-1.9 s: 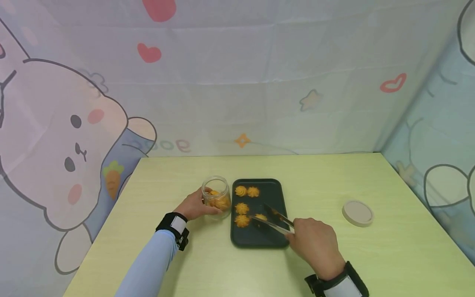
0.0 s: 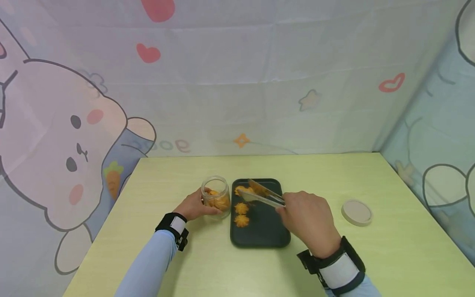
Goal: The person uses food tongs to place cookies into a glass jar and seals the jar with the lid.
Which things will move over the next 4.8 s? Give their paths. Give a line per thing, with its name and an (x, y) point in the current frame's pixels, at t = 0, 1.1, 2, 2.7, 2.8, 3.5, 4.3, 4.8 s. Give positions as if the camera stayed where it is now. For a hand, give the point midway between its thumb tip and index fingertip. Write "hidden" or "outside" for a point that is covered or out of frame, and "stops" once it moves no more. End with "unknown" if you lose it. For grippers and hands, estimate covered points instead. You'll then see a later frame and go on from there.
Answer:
metal food tongs: (265, 196) (226, 182) (261, 202) (265, 222) (265, 223) (263, 226) (258, 226) (256, 224)
orange flower-shaped cookie: (247, 191) (214, 192) hidden hidden hidden hidden hidden hidden
right hand: (287, 208) (253, 193) (283, 213) (286, 231) (286, 232) (283, 234) (277, 233) (276, 231)

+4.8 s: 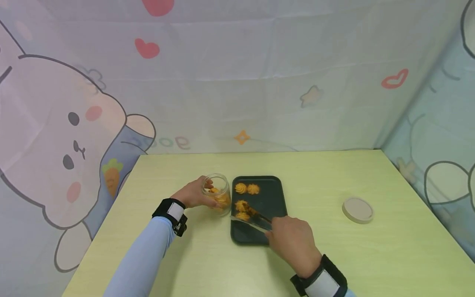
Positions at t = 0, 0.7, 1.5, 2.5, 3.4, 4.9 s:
metal food tongs: (257, 222) (259, 222) (260, 222) (263, 220) (267, 216) (243, 179)
orange flower-shaped cookie: (243, 217) (244, 215) (245, 216) (248, 216) (252, 211) (229, 175)
right hand: (276, 229) (279, 230) (279, 230) (283, 229) (288, 226) (271, 192)

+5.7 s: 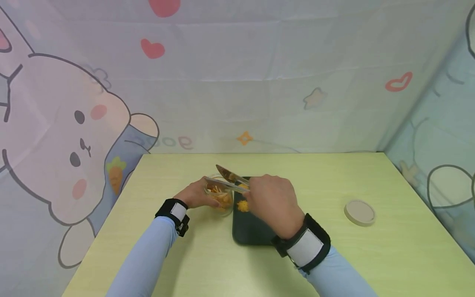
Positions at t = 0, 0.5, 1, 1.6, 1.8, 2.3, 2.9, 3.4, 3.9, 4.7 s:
metal food tongs: (232, 181) (239, 180) (252, 180) (264, 193) (264, 199) (262, 206) (261, 206) (262, 205) (265, 206) (267, 206)
orange flower-shaped cookie: (243, 206) (243, 206) (243, 206) (243, 206) (243, 206) (243, 206) (245, 204) (248, 201) (252, 203) (254, 203)
right hand: (258, 194) (266, 194) (276, 195) (284, 207) (283, 211) (279, 217) (278, 216) (278, 215) (282, 217) (284, 217)

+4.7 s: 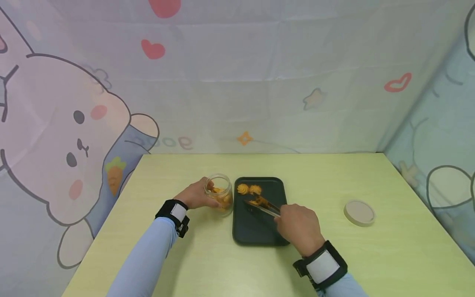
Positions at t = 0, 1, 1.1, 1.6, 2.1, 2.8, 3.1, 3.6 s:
metal food tongs: (266, 206) (269, 195) (269, 193) (260, 177) (235, 179) (243, 176) (259, 174) (267, 189)
orange flower-shaped cookie: (254, 203) (253, 190) (252, 187) (245, 172) (222, 174) (218, 191) stops
right hand: (284, 217) (287, 208) (288, 206) (282, 194) (262, 192) (267, 190) (280, 189) (284, 199)

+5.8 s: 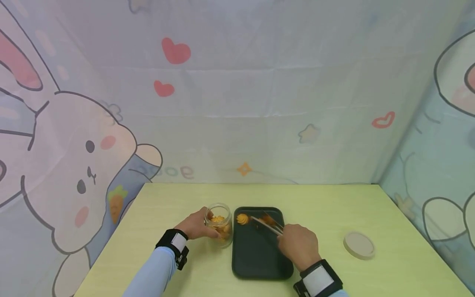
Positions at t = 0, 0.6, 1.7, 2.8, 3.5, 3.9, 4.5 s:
metal food tongs: (270, 224) (271, 225) (268, 212) (273, 222) (260, 206) (243, 205) (235, 211)
orange flower-shaped cookie: (259, 220) (260, 221) (261, 220) (263, 217) (248, 200) (230, 198) (215, 218)
right hand: (286, 233) (287, 234) (285, 223) (289, 232) (278, 220) (265, 219) (258, 222)

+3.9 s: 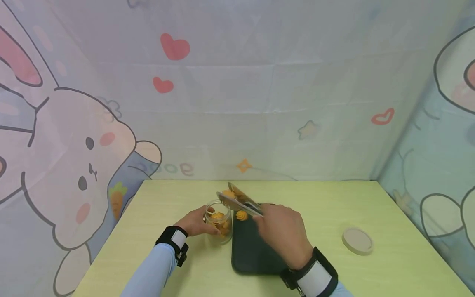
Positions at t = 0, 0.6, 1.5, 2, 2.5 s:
metal food tongs: (243, 202) (235, 208) (258, 210) (253, 215) (253, 214)
orange flower-shaped cookie: (229, 196) (215, 215) hidden hidden hidden
right hand: (265, 215) (257, 219) (274, 220) (270, 223) (269, 223)

